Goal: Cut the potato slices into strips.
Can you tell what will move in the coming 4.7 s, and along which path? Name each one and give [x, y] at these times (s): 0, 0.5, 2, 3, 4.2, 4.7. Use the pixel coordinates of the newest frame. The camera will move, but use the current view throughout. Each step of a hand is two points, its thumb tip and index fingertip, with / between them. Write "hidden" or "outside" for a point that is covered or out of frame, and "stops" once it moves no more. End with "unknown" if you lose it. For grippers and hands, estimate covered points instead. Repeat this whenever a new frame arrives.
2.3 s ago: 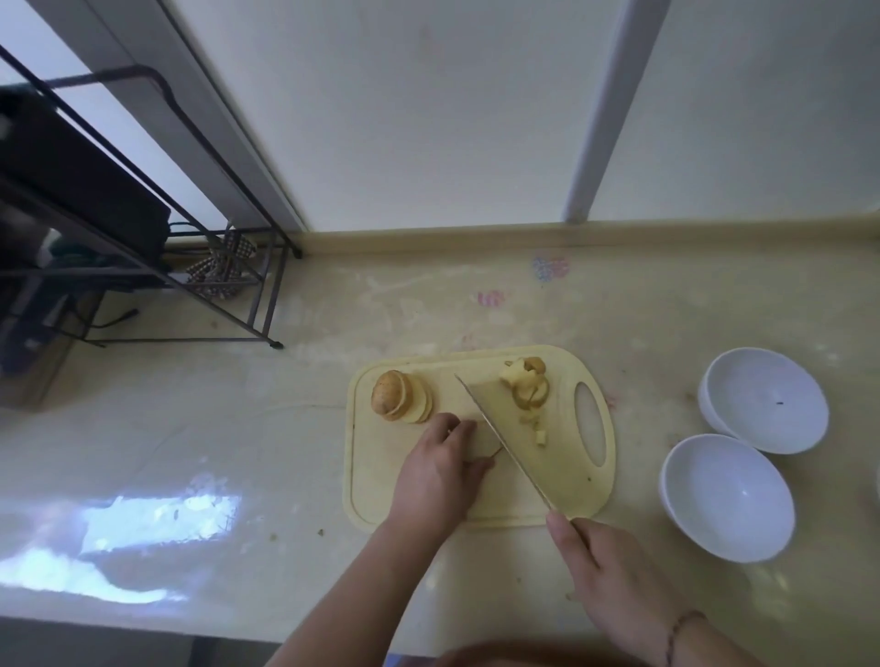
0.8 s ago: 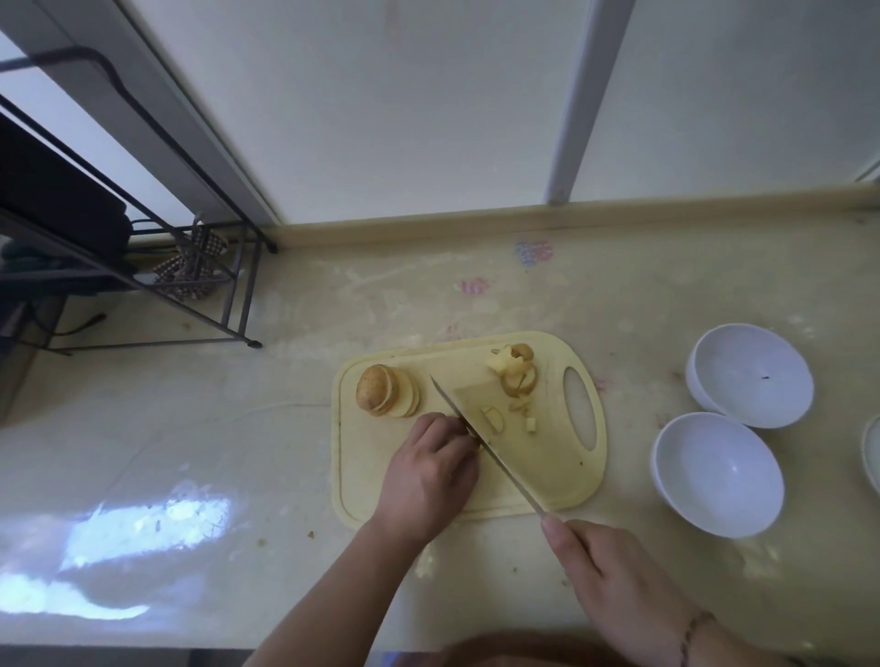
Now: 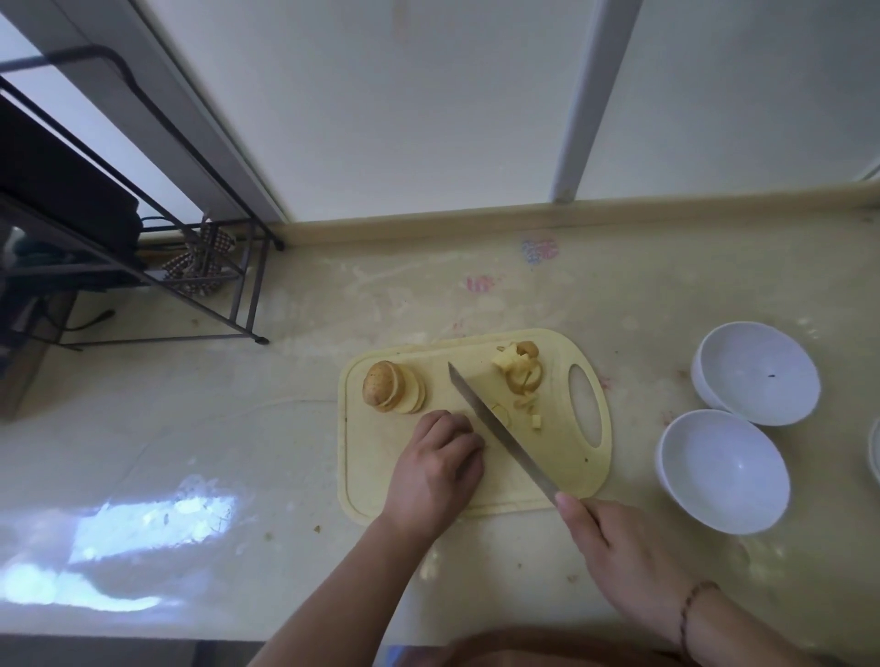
steel cleaver with wooden handle: [506, 437] [493, 460] [525, 451] [518, 437] [516, 438] [502, 456]
potato slices (first batch): [480, 430] [484, 425] [516, 406] stops
potato slices (second batch): [413, 391] [413, 391] [413, 391] [410, 391] [466, 452] [468, 454]
left hand: [479, 446]/[480, 442] [469, 451]/[472, 447] [401, 470]/[409, 458] [418, 416]/[416, 362] [470, 483]/[474, 417] [480, 471]/[476, 444]
right hand: [564, 485]/[596, 547] [562, 522]/[586, 576] [584, 492]/[624, 547] [572, 492]/[609, 550] [565, 486]/[601, 549] [558, 508]/[594, 569]

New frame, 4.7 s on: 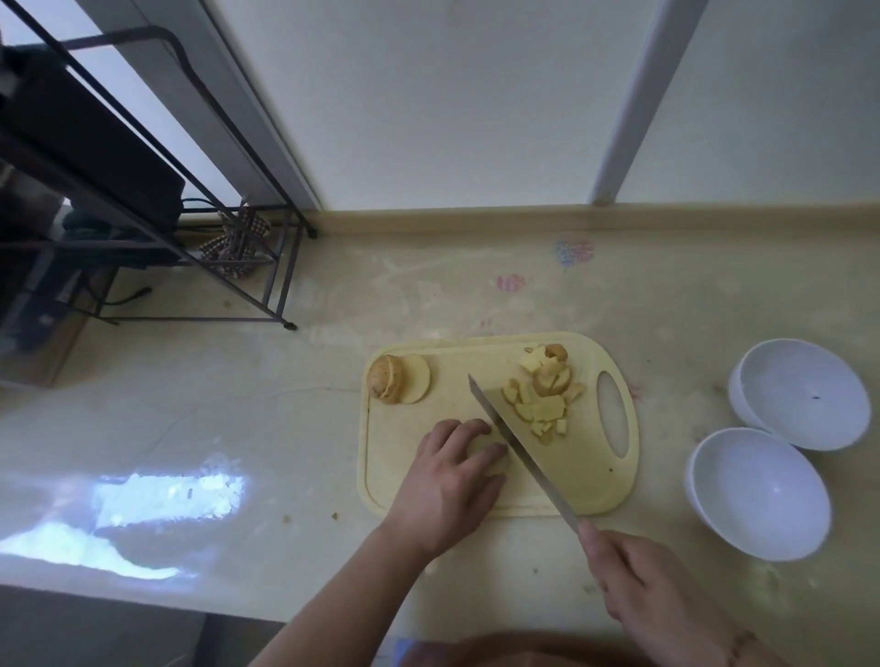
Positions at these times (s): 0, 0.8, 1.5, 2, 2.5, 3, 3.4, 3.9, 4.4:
steel cleaver with wooden handle: [527, 459] [511, 444] [524, 476] [507, 449] [513, 473] [498, 453] [501, 466] [500, 479] [502, 470]
potato slices (second batch): [490, 454] [493, 457] [492, 464] [491, 463] [489, 472] stops
left hand: [500, 472]/[499, 445] [505, 470]/[498, 448] [501, 475]/[492, 449] [502, 473]/[489, 448] [496, 474]/[489, 457] [496, 476]/[489, 459] [488, 473]/[482, 469] [487, 472]/[484, 466] [465, 476]/[473, 474]
right hand: [583, 517]/[618, 582] [568, 504]/[598, 563] [599, 545]/[611, 593] [568, 504]/[596, 565] [573, 534]/[611, 593] [561, 510]/[588, 569] [567, 530]/[599, 582] [569, 546]/[590, 598] [566, 536]/[601, 581]

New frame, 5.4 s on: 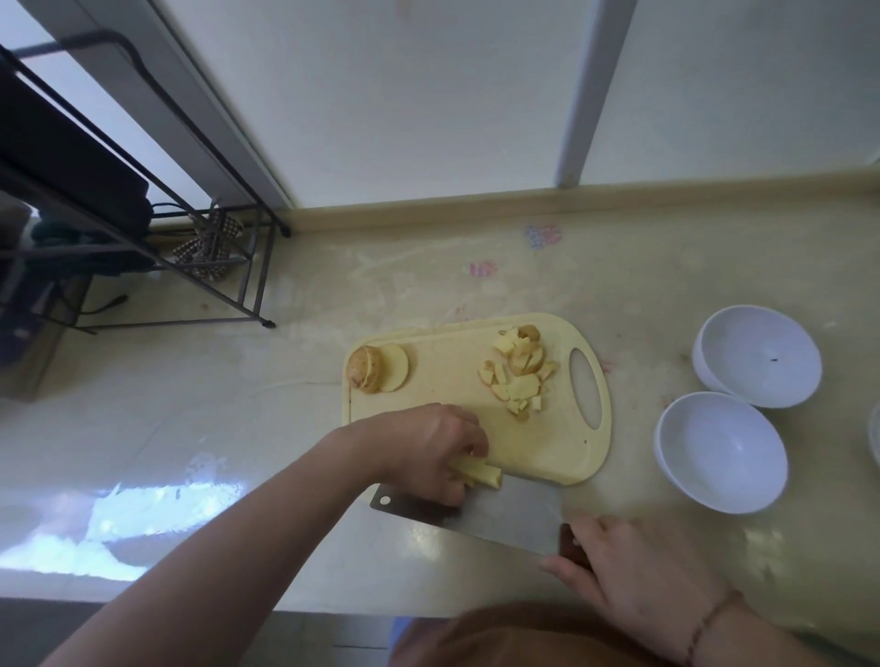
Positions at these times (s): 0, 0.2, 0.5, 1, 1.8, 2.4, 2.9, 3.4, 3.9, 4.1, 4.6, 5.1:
steel cleaver with wooden handle: [495, 512] [499, 508] [499, 522] [554, 536] [596, 469] [587, 455] [528, 430] [482, 429] [497, 422] stops
potato slices (second batch): [476, 472] [482, 466] [480, 432] [476, 433] [475, 436] [482, 431] [472, 421] [464, 433] stops
left hand: [459, 487]/[477, 454] [467, 481]/[481, 449] [464, 445]/[484, 414] [458, 431]/[471, 414] [470, 452]/[479, 391] [476, 443]/[511, 438] [480, 441]/[471, 398] [463, 443]/[450, 405] [470, 453]/[455, 414] [469, 451]/[458, 413] [466, 449]/[462, 444] [466, 463]/[465, 448]
right hand: [554, 575]/[560, 528] [548, 531]/[595, 559] [562, 552]/[613, 578] [689, 652]/[667, 603] [659, 562]/[658, 552] [678, 546]/[652, 542] [585, 499]/[618, 545] [533, 494]/[562, 545] [548, 483]/[579, 534] stops

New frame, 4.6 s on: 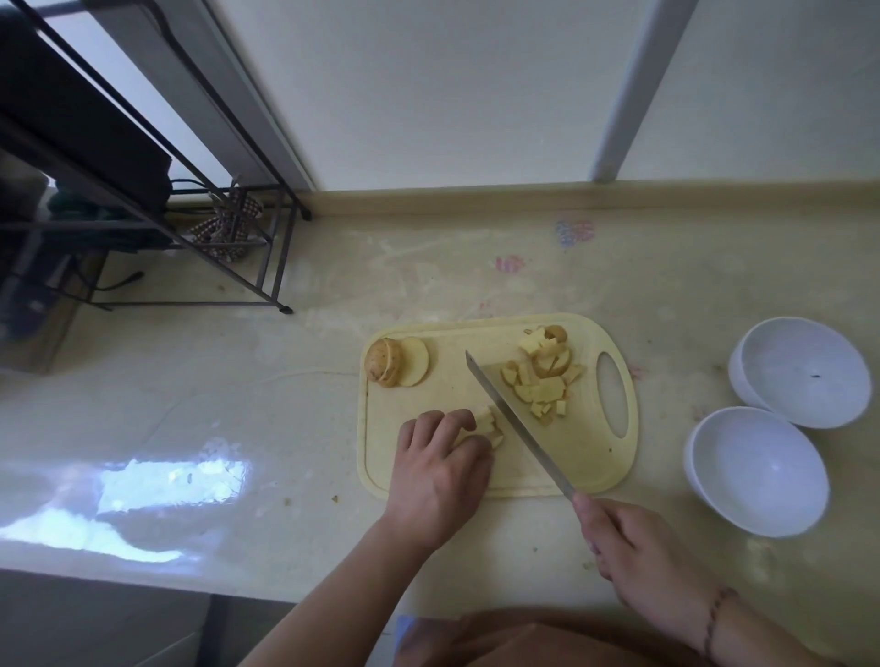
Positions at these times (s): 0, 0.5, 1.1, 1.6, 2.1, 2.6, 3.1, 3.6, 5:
steel cleaver with wooden handle: [521, 429] [521, 430] [518, 430] [510, 441] [510, 434] [531, 413] [524, 442] [522, 409] [508, 416]
left hand: [486, 451]/[482, 445] [485, 465]/[485, 450] [496, 451]/[489, 423] [495, 444]/[498, 436] [497, 441]/[496, 435] [491, 441]/[486, 440] [498, 430]/[496, 429] [497, 429]/[493, 430] [468, 440]/[464, 436]
right hand: [578, 499]/[605, 550] [577, 498]/[606, 551] [568, 495]/[600, 551] [573, 512]/[605, 566] [566, 495]/[593, 553] [590, 472]/[618, 533] [603, 509]/[622, 558] [582, 462]/[614, 521] [568, 473]/[604, 533]

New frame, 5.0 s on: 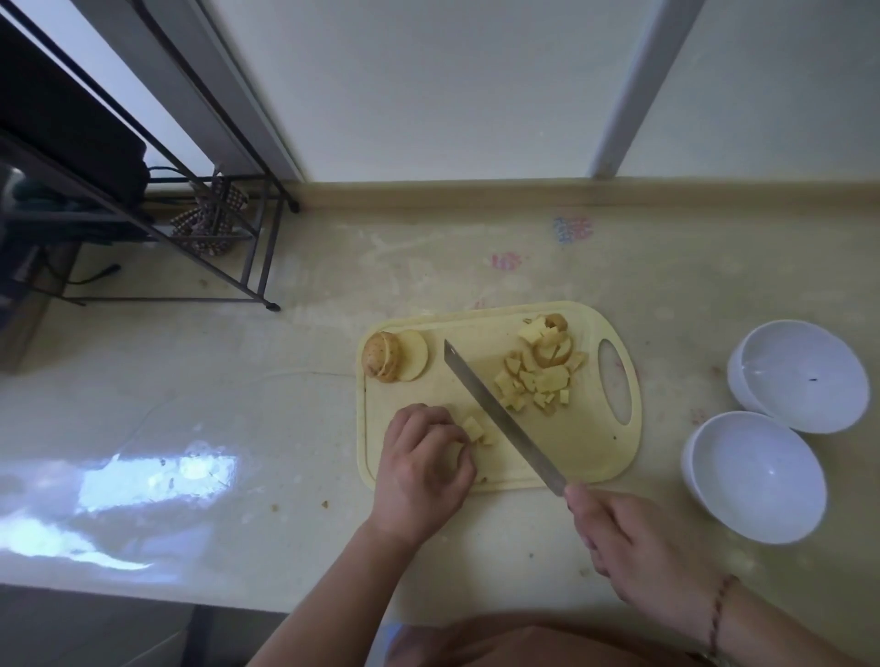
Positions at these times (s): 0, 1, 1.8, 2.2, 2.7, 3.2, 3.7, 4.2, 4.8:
steel cleaver with wooden handle: [506, 422] [496, 431] [573, 399] [585, 438] [571, 451] [566, 441] [524, 420] [506, 424] [512, 452]
potato slices (second batch): [473, 432] [466, 438] [513, 383] [517, 381] stops
potato slices (third batch): [413, 353] [413, 353] [413, 353] [413, 353] [419, 347] [431, 361] [456, 443] [484, 439] [486, 442]
left hand: [463, 444]/[459, 440] [471, 444]/[464, 433] [493, 387]/[491, 371] [536, 409]/[524, 400] [435, 359]/[427, 304] [432, 391]/[447, 337] [471, 490]/[459, 427] [498, 456]/[483, 426] [492, 453]/[491, 433]
right hand: [569, 483]/[604, 543] [562, 495]/[592, 549] [637, 483]/[657, 526] [660, 534]/[622, 477] [657, 521]/[666, 534] [665, 544]/[652, 531] [584, 478]/[615, 543] [562, 479]/[599, 536] [573, 512]/[609, 570]

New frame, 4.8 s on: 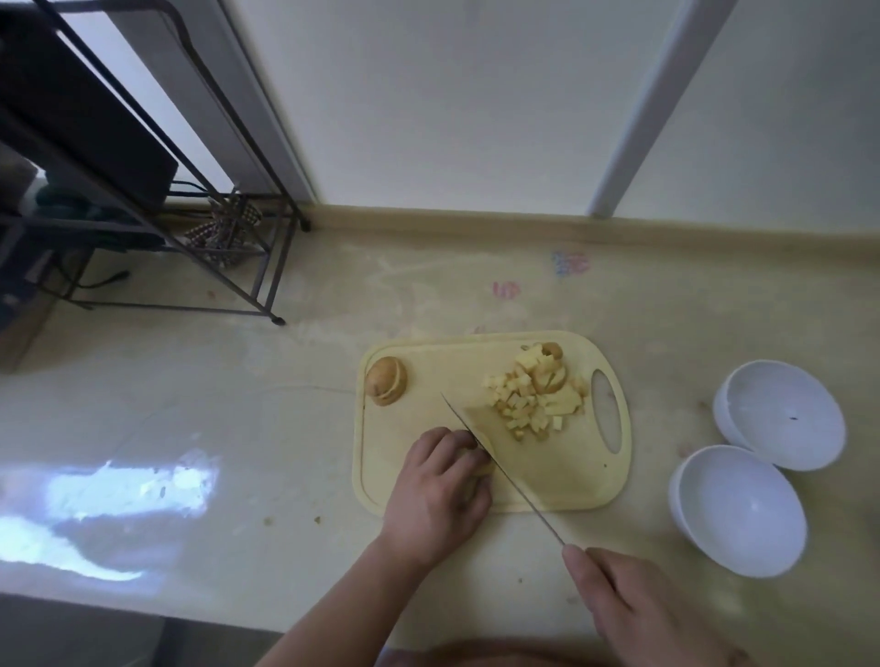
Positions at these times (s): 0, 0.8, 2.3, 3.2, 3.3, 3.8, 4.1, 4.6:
steel cleaver with wooden handle: [506, 474] [497, 451] [481, 473] [470, 452] [497, 432] [535, 431] [548, 431] [561, 424]
potato slices (third batch): [481, 463] [471, 462] [463, 483] [461, 475] [473, 466] [483, 463] [484, 458] [482, 450]
left hand: [486, 475]/[486, 456] [483, 473]/[473, 468] [472, 475]/[468, 475] [456, 484]/[455, 475] [464, 489]/[466, 453] [482, 459]/[495, 455] [474, 456]/[497, 444] [482, 434]/[507, 424]
right hand: [564, 537]/[598, 596] [555, 517]/[587, 572] [542, 545]/[575, 599] [536, 534]/[566, 586] [560, 510]/[586, 583] [596, 510]/[616, 581] [614, 504]/[633, 582] [617, 510]/[645, 574]

